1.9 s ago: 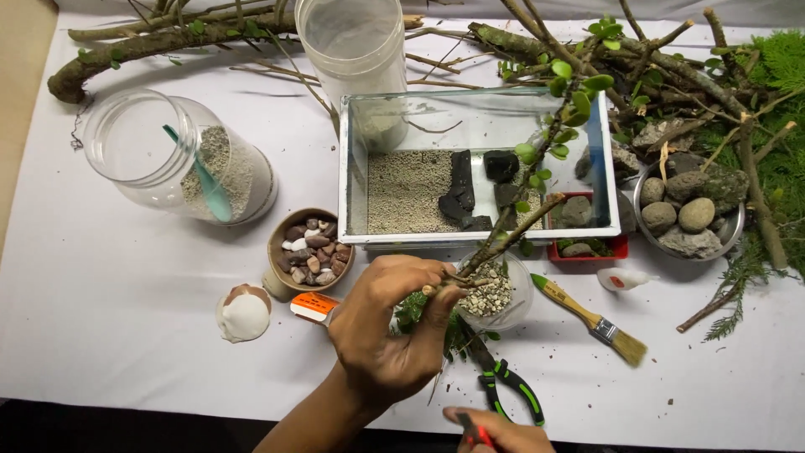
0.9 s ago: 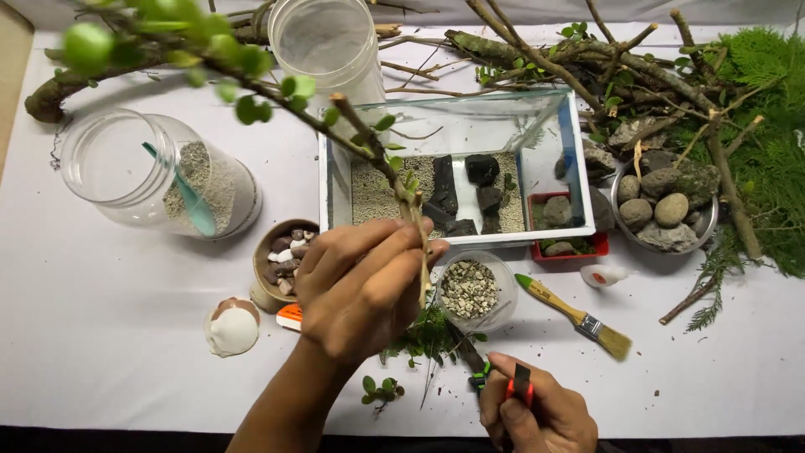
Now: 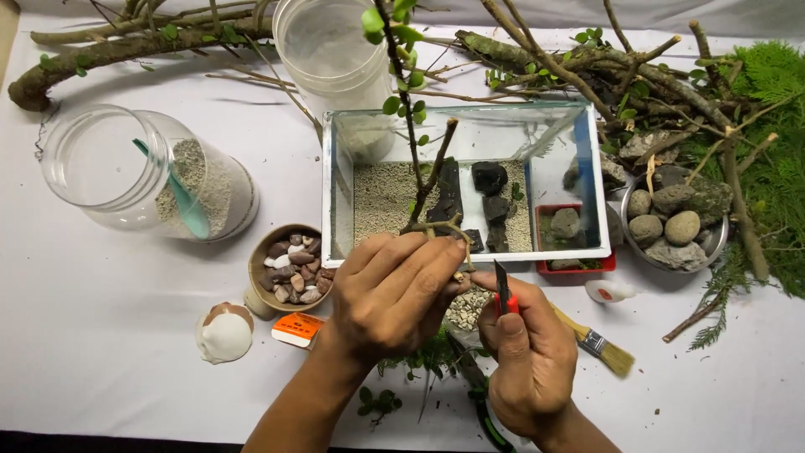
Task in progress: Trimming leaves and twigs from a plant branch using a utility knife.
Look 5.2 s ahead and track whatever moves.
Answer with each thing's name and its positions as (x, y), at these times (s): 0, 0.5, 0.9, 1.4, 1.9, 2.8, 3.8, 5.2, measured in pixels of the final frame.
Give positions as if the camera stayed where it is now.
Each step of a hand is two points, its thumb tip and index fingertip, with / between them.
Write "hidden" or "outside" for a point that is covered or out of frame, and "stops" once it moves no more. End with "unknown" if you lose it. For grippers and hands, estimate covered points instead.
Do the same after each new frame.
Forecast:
leafy forked branch: (420, 201) (446, 189) (446, 191) (445, 188) (450, 194) (450, 200) (451, 203) (470, 203)
red utility knife: (506, 302) (489, 276) (483, 269) (477, 265) (474, 262) (535, 370) (554, 349) (554, 349)
black and green pliers: (479, 389) (479, 389) (479, 389) (479, 389) (479, 389) (479, 389) (491, 402) (473, 312)
left hand: (458, 282)/(465, 243) (462, 254)/(465, 243) (457, 252)/(464, 230) (454, 246)/(459, 230) (452, 246)/(460, 228) (455, 239)/(459, 232) (448, 243)/(459, 234) (427, 268)/(449, 246)
right hand: (509, 313)/(477, 281) (491, 300)/(478, 323) (482, 301)/(473, 321) (473, 296)/(474, 314) (471, 294)/(471, 311) (535, 401)/(536, 364) (515, 444)/(515, 432) (486, 343)/(453, 359)

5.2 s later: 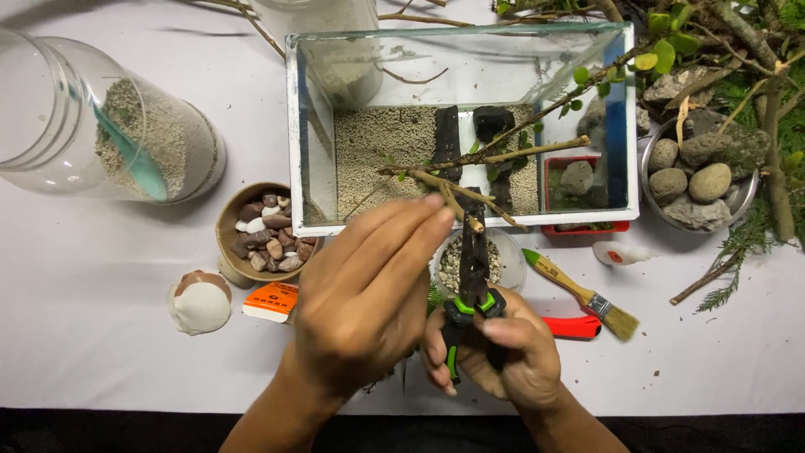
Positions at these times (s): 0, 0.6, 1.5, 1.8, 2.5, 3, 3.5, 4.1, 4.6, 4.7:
leafy forked branch: (468, 159) (465, 162) (458, 153) (460, 153) (448, 149) (448, 148) (448, 148) (447, 147) (443, 147) (438, 146)
red utility knife: (566, 327) (566, 327) (526, 324) (573, 345) (489, 300) (476, 298) (476, 297) (476, 294) (473, 291) (468, 286)
black and green pliers: (473, 302) (458, 294) (427, 291) (421, 283) (427, 293) (436, 290) stops
left hand: (416, 243)/(443, 215) (498, 290)/(514, 304) (495, 309)/(473, 331) (492, 294)/(475, 317) (435, 240)/(481, 300) (441, 242)/(449, 304) (441, 242)/(443, 304) (441, 243)/(450, 304) (441, 243)/(446, 306) (443, 247)/(424, 303)
right hand: (484, 323)/(447, 337) (496, 297)/(472, 273) (545, 337)/(534, 310) (561, 354)/(554, 354) (496, 321)/(525, 263) (482, 324)/(507, 266) (481, 321)/(510, 267) (482, 318)/(513, 262) (480, 317)/(508, 266) (477, 320)/(503, 267)

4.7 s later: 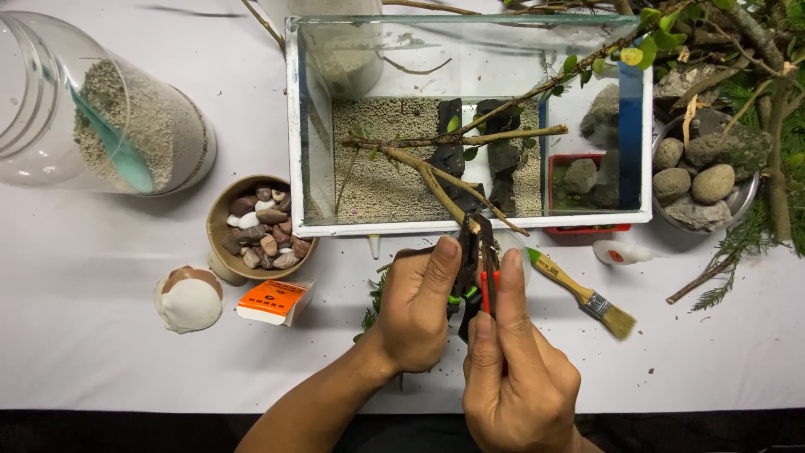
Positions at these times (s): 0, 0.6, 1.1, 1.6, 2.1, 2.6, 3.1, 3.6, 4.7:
leafy forked branch: (450, 138) (450, 138) (453, 127) (462, 107) (472, 100) (469, 103) (468, 104) (472, 108) (475, 109)
red utility knife: (488, 288) (484, 286) (480, 287) (479, 287) (485, 291) (485, 289) (494, 296) (573, 324) (522, 301)
left hand: (453, 244)/(431, 301) (456, 244)/(442, 304) (460, 246)/(445, 306) (458, 244)/(441, 304) (461, 246)/(450, 310) (462, 244)/(451, 305) (463, 244)/(490, 295) (463, 242)/(488, 295) (461, 236)/(495, 297)
right hand: (487, 320)/(516, 267) (486, 314)/(509, 266) (476, 317)/(502, 272) (471, 319)/(499, 275) (485, 319)/(507, 268) (491, 315)/(511, 268) (502, 320)/(521, 265) (571, 333)/(595, 269) (522, 309)/(530, 264)

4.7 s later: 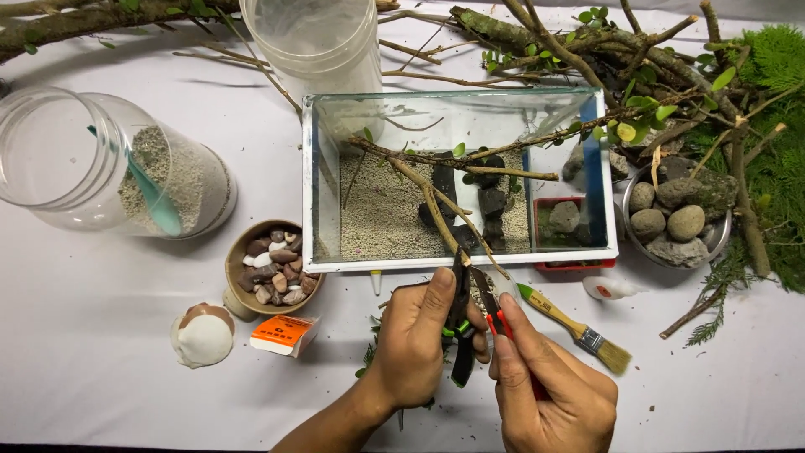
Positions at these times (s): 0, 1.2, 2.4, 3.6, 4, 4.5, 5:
leafy forked branch: (455, 164) (453, 159) (494, 180) (494, 183) (482, 173) (466, 167) (462, 164)
red utility knife: (502, 330) (494, 332) (678, 306) (683, 165) (655, 113) (687, 281) (507, 306)
black and green pliers: (459, 327) (458, 330) (470, 369) (465, 346) (469, 342) (453, 329) (451, 327)
left hand: (447, 272)/(481, 328) (444, 275)/(485, 329) (466, 317)/(502, 389) (460, 295)/(493, 367) (478, 289)/(490, 361) (451, 267)/(481, 345) (448, 260)/(481, 337)
right hand: (503, 337)/(508, 296) (500, 342)/(499, 299) (615, 264)/(667, 236) (606, 172)/(604, 161) (579, 136)/(575, 133) (667, 274)/(668, 193) (505, 321)/(507, 285)

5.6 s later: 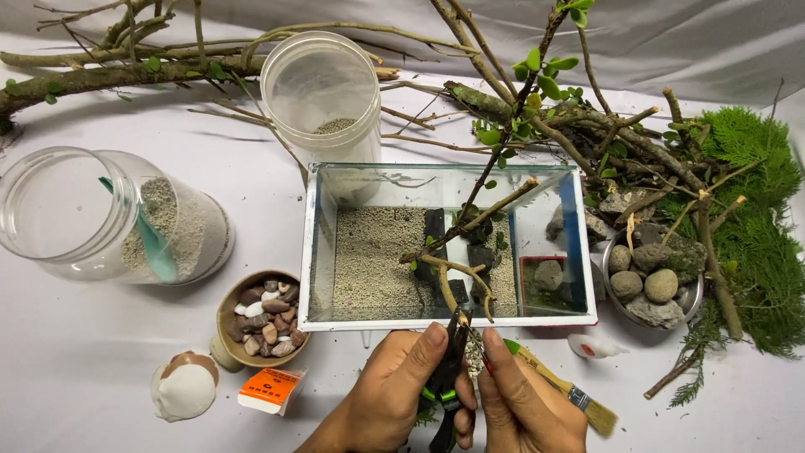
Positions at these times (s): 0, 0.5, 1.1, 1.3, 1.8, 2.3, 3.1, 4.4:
red utility knife: (487, 360) (487, 354) (476, 340) (474, 338) (474, 334) (481, 329) (504, 358) (474, 342)
right hand: (479, 376)/(483, 334) (486, 367)/(485, 325) (489, 361)/(476, 323) (483, 358)/(477, 321) (485, 357)/(475, 321) (489, 356)/(488, 314) (506, 371)/(515, 332) (478, 366)/(476, 321)

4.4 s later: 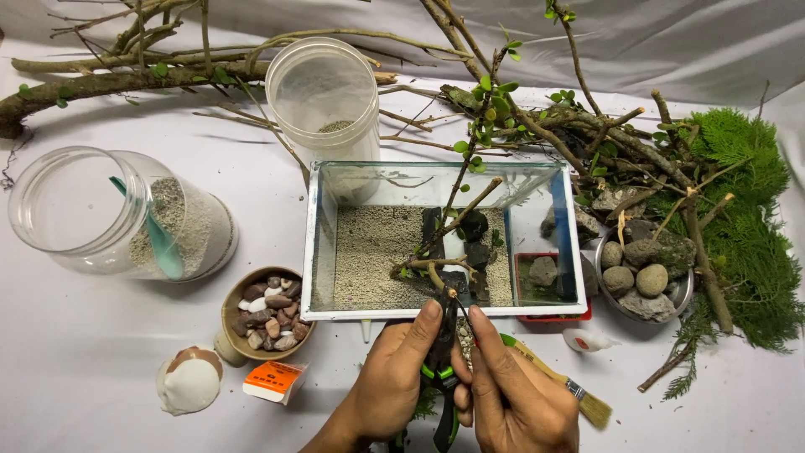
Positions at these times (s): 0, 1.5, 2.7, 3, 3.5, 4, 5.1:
red utility knife: (470, 330) (469, 333) (486, 347) (505, 348) (474, 331) (465, 325) (475, 326)
right hand: (475, 353)/(472, 310) (474, 358)/(468, 313) (485, 361)/(475, 311) (505, 363)/(510, 320) (470, 341)/(469, 294) (462, 340)/(467, 300) (479, 338)/(471, 288)

